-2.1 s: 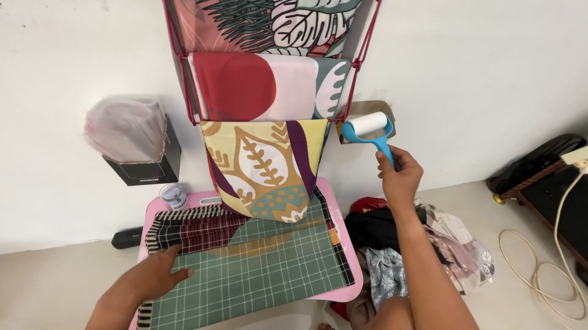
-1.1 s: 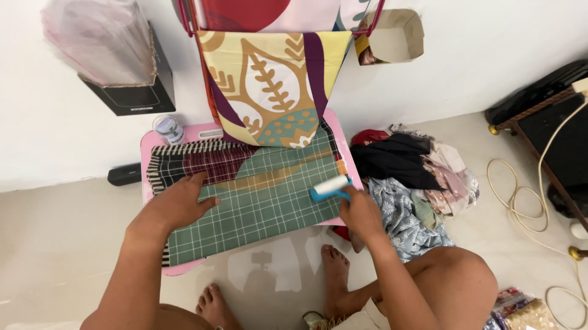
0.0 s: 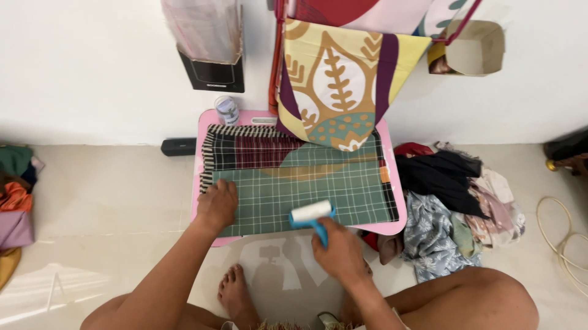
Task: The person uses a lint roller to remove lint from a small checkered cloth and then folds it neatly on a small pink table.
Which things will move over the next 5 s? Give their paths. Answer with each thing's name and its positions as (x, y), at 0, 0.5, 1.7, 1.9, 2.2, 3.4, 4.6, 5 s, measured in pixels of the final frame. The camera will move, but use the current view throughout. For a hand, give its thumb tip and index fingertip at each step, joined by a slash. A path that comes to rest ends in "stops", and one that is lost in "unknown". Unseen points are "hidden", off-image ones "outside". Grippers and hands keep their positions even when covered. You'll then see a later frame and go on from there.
blue lint roller: (313, 220) (292, 190) (229, 183) (263, 182) (348, 177) (373, 197) (479, 61) (469, 70)
left hand: (231, 211)/(227, 192) (219, 200)/(207, 180) (200, 180)/(201, 172) (228, 202)/(224, 192) (220, 206)/(222, 196) (234, 201)/(224, 189) (227, 208)/(227, 178) (236, 211)/(233, 176)
right hand: (315, 238)/(316, 224) (290, 209)/(294, 195) (238, 195)/(238, 179) (278, 187)/(271, 178) (366, 179)/(358, 171) (391, 202)/(386, 193) (485, 83)/(495, 72) (471, 92)/(484, 79)

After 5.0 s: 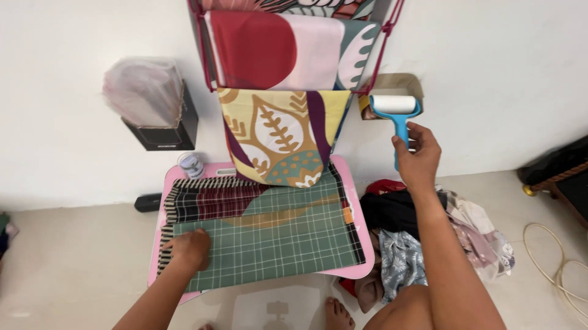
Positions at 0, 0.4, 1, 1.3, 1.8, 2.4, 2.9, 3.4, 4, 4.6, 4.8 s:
checkered cloth with striped border: (260, 231) (260, 231) (260, 231) (262, 229) (260, 229) (258, 239) (262, 242) (254, 241) (261, 244) stops
left hand: (197, 267)/(196, 231) (198, 260)/(192, 242) (179, 185)/(169, 187) (186, 190)/(173, 185) (180, 190)/(180, 186) (154, 242)/(162, 229) (172, 274)/(174, 274) (137, 229)/(144, 223) (153, 275)/(159, 272) (160, 292)/(168, 290) (160, 290)/(168, 287)
right hand: (397, 136)/(406, 124) (401, 140)/(420, 118) (285, 183)/(278, 173) (306, 174)/(303, 164) (313, 182)/(315, 175) (346, 222)/(339, 213) (351, 246)/(347, 246) (363, 203)/(356, 195) (359, 244)/(352, 239) (357, 264)/(354, 261) (356, 262)/(355, 260)

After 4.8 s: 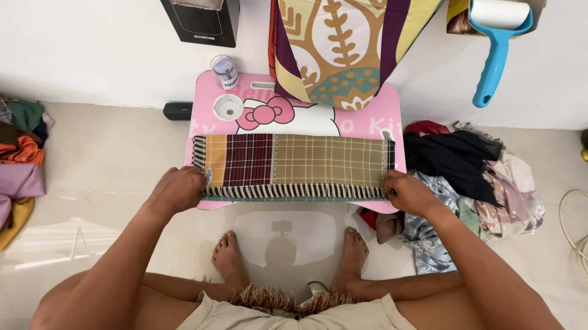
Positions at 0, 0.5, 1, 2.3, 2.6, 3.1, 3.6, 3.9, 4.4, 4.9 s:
left hand: (194, 194)/(201, 193) (190, 184)/(192, 183) (193, 189)/(197, 186) (293, 163)/(288, 140) (276, 162)/(260, 135) (229, 158)/(211, 135) (282, 187)/(281, 170) (293, 194)/(293, 189) (297, 190)/(296, 185) (296, 190)/(293, 192)
right hand: (389, 197)/(387, 195) (400, 186)/(397, 186) (391, 191)/(387, 189) (297, 167)/(308, 138) (332, 165)/(348, 137) (362, 171)/(377, 144) (336, 176)/(341, 170) (316, 194)/(314, 188) (315, 191)/(316, 188) (320, 194)/(319, 192)

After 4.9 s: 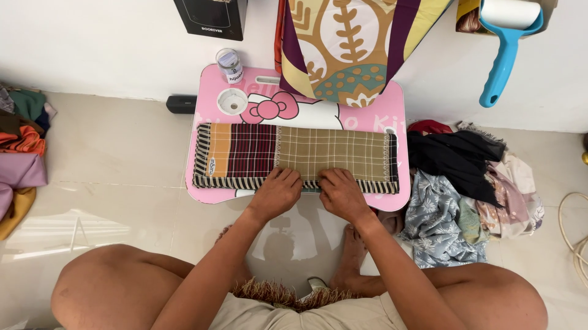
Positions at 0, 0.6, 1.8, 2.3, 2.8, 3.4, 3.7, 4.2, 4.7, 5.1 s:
blue lint roller: (508, 34) (508, 34) (508, 34) (503, 27) (497, 34) (296, 138) (217, 128) (313, 153) (214, 154) (318, 142)
left hand: (300, 185)/(296, 186) (306, 158)/(299, 136) (294, 187)/(288, 154) (311, 221)/(313, 182) (310, 208)/(314, 182) (311, 217)/(315, 191) (318, 222)/(320, 189) (320, 223)/(322, 192) (317, 220)/(321, 188) (317, 211)/(321, 189)
right hand: (323, 189)/(322, 187) (319, 155)/(327, 135) (486, 124)/(489, 121) (480, 65)/(504, 56) (507, 73)/(524, 62) (311, 144)/(310, 138) (233, 135)/(234, 131) (330, 156)/(325, 151) (231, 158)/(228, 150) (337, 146)/(333, 136)

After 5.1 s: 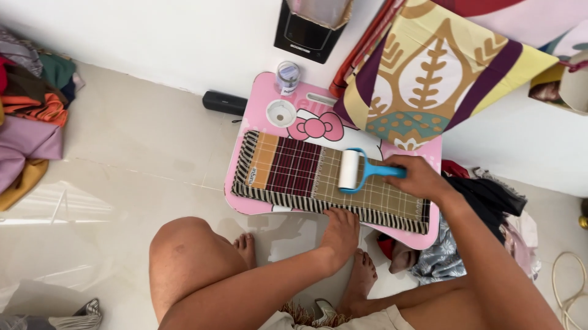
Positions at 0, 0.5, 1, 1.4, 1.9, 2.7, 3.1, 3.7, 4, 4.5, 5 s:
blue lint roller: (362, 171) (420, 181) (426, 186) (387, 180) (438, 206) (424, 187) (310, 157) (357, 172) (430, 199) (291, 166) (361, 185)
left hand: (349, 237)/(354, 216) (344, 228)/(344, 214) (346, 228)/(354, 212) (357, 243)/(371, 219) (356, 247)/(373, 228) (352, 245)/(370, 223) (353, 252)/(372, 224) (346, 251)/(370, 227) (347, 250)/(369, 227) (352, 260)/(371, 233) (343, 258)/(367, 237)
right hand: (384, 180)/(382, 168) (445, 192)/(443, 178) (451, 196)/(450, 185) (418, 194)/(414, 182) (466, 215)/(463, 208) (449, 199)/(448, 187) (334, 165)/(331, 157) (381, 181)/(375, 172) (453, 212)/(448, 203) (311, 176)/(307, 167) (384, 196)/(379, 187)

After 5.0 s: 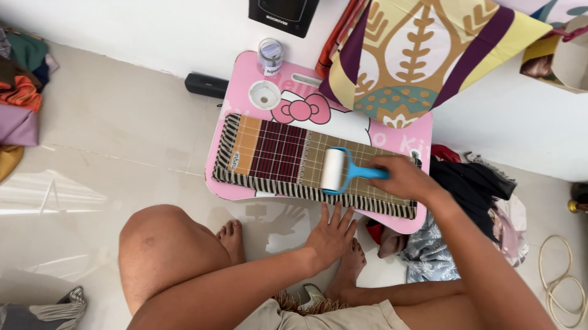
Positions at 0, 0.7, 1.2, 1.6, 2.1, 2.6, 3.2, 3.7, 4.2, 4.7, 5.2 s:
blue lint roller: (347, 171) (403, 169) (434, 179) (418, 194) (430, 199) (422, 165) (399, 164) (260, 134) (377, 168) (309, 163) (311, 165)
left hand: (329, 244)/(353, 223) (339, 229)/(356, 210) (336, 228)/(355, 211) (336, 228)/(356, 211) (335, 230)/(357, 212) (339, 229)/(361, 211) (337, 228)/(352, 205) (339, 235)/(346, 203) (335, 237)/(345, 208) (338, 254)/(353, 224) (352, 257)/(360, 225)
right hand: (369, 181)/(365, 172) (427, 184)/(425, 171) (456, 191)/(453, 181) (443, 206)/(440, 195) (454, 210)/(449, 200) (443, 179)/(442, 166) (421, 177)/(419, 164) (280, 145)/(277, 135) (402, 178)/(399, 164) (332, 172)/(326, 161) (334, 173)/(330, 165)

